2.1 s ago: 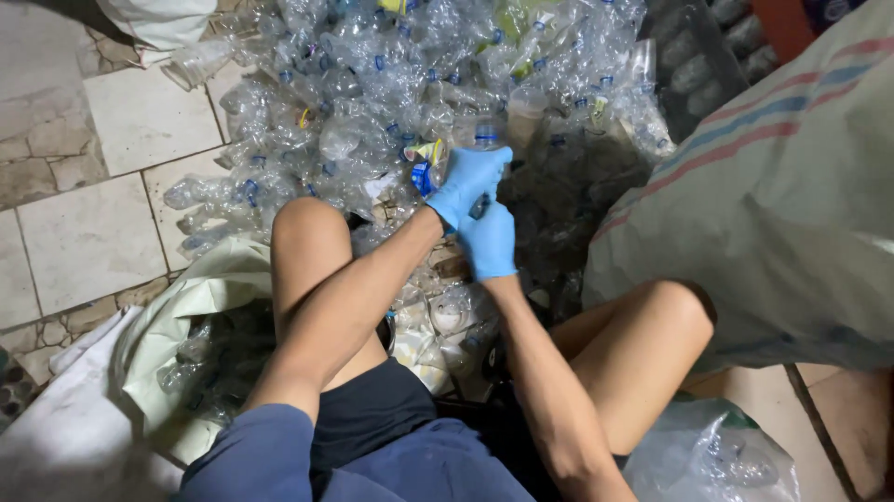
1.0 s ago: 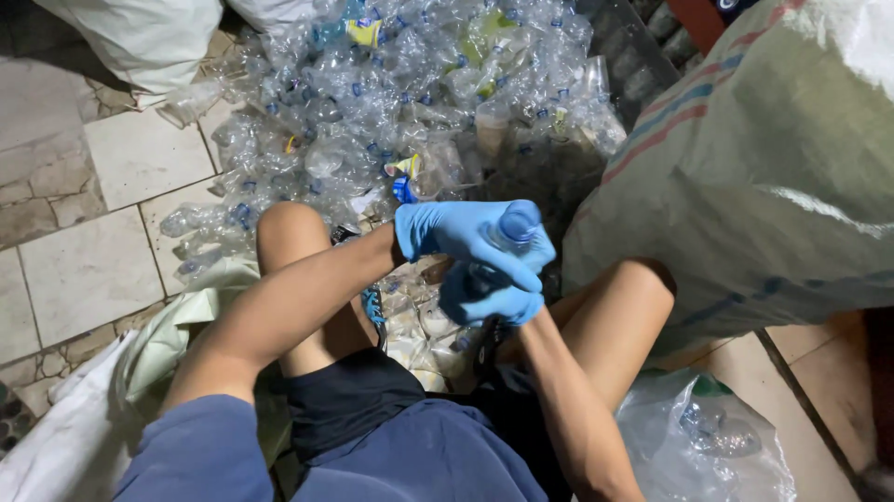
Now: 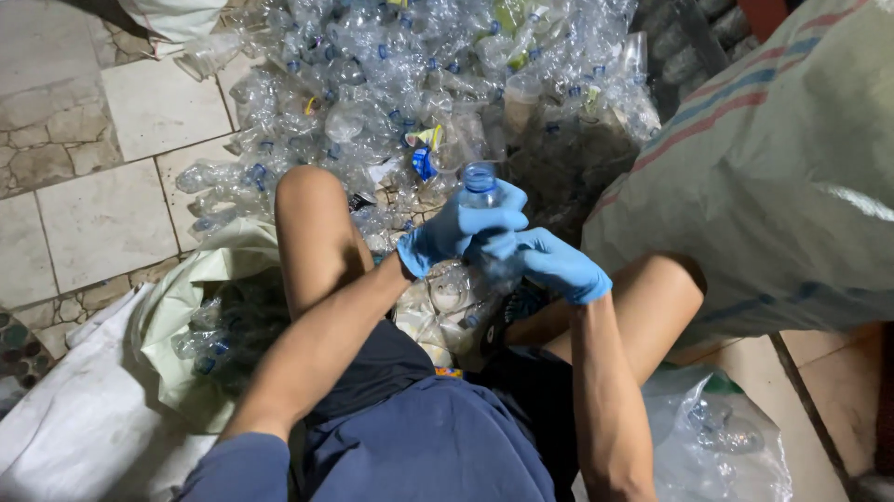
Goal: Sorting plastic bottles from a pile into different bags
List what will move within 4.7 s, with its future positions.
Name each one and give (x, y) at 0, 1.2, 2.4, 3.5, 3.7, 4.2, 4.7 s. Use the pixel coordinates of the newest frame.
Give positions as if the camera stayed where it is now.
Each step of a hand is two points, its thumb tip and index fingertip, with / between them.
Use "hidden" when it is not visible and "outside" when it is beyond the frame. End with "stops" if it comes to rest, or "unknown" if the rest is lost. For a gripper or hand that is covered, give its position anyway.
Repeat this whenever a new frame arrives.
clear plastic bottle with blue neck: (487, 227) (492, 225) (539, 278) (466, 235) (471, 239) (308, 185) (243, 310)
left hand: (525, 222)/(501, 223) (528, 201)/(508, 209) (575, 283)/(525, 264) (470, 201)/(470, 208) (452, 202)/(456, 209) (297, 135)/(277, 176) (262, 296)/(234, 296)
right hand: (505, 254)/(493, 266) (457, 254)/(478, 243) (497, 301)/(516, 316) (447, 251)/(454, 259) (461, 240)/(471, 253) (536, 194)/(524, 192) (544, 209)/(557, 211)

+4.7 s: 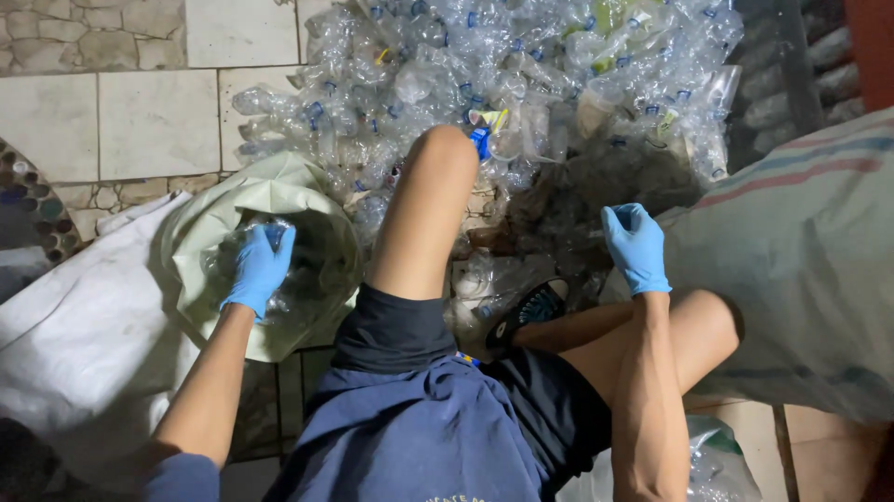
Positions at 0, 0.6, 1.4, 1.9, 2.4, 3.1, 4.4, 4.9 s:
clear plastic bottle with blue neck: hidden hidden hidden (503, 77) (579, 66) (596, 214) (568, 248) (602, 326)
left hand: (295, 234)/(266, 228) (341, 122)/(341, 131) (526, 133)/(506, 133) (522, 127)/(502, 128) (548, 112)/(546, 46) (656, 204)/(628, 196) (616, 247)/(593, 249) (669, 360)/(652, 344)
right hand: (601, 212)/(612, 217) (586, 212)/(591, 212) (510, 73)/(514, 63) (500, 70)/(502, 72) (586, 73)/(593, 53) (559, 248)/(566, 227) (524, 298)/(523, 287) (505, 256)/(520, 252)

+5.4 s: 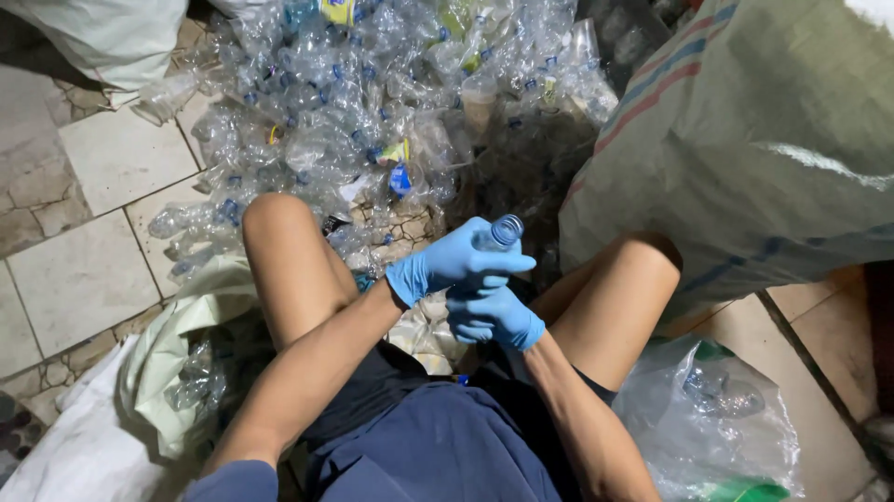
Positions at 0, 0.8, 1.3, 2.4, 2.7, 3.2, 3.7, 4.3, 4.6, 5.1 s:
clear plastic bottle with blue neck: (487, 272) (448, 267) (458, 282) (449, 267) (454, 265) (507, 322) (490, 325) (460, 277) (457, 278) (450, 272)
left hand: (523, 265)/(508, 267) (456, 234)/(454, 240) (449, 249)/(481, 254) (434, 220)/(447, 232) (456, 214)/(457, 234) (539, 301)/(506, 316) (522, 274)/(477, 287) (470, 237)/(467, 254) (459, 233)/(467, 245) (438, 237)/(449, 253)
right hand: (470, 301)/(489, 305) (446, 277)/(453, 282) (451, 336)/(466, 331) (454, 268)/(460, 279) (446, 280)/(463, 284) (428, 304)/(431, 316) (451, 315)/(463, 334) (444, 282)/(447, 284) (443, 282)/(445, 286) (451, 269)/(460, 275)

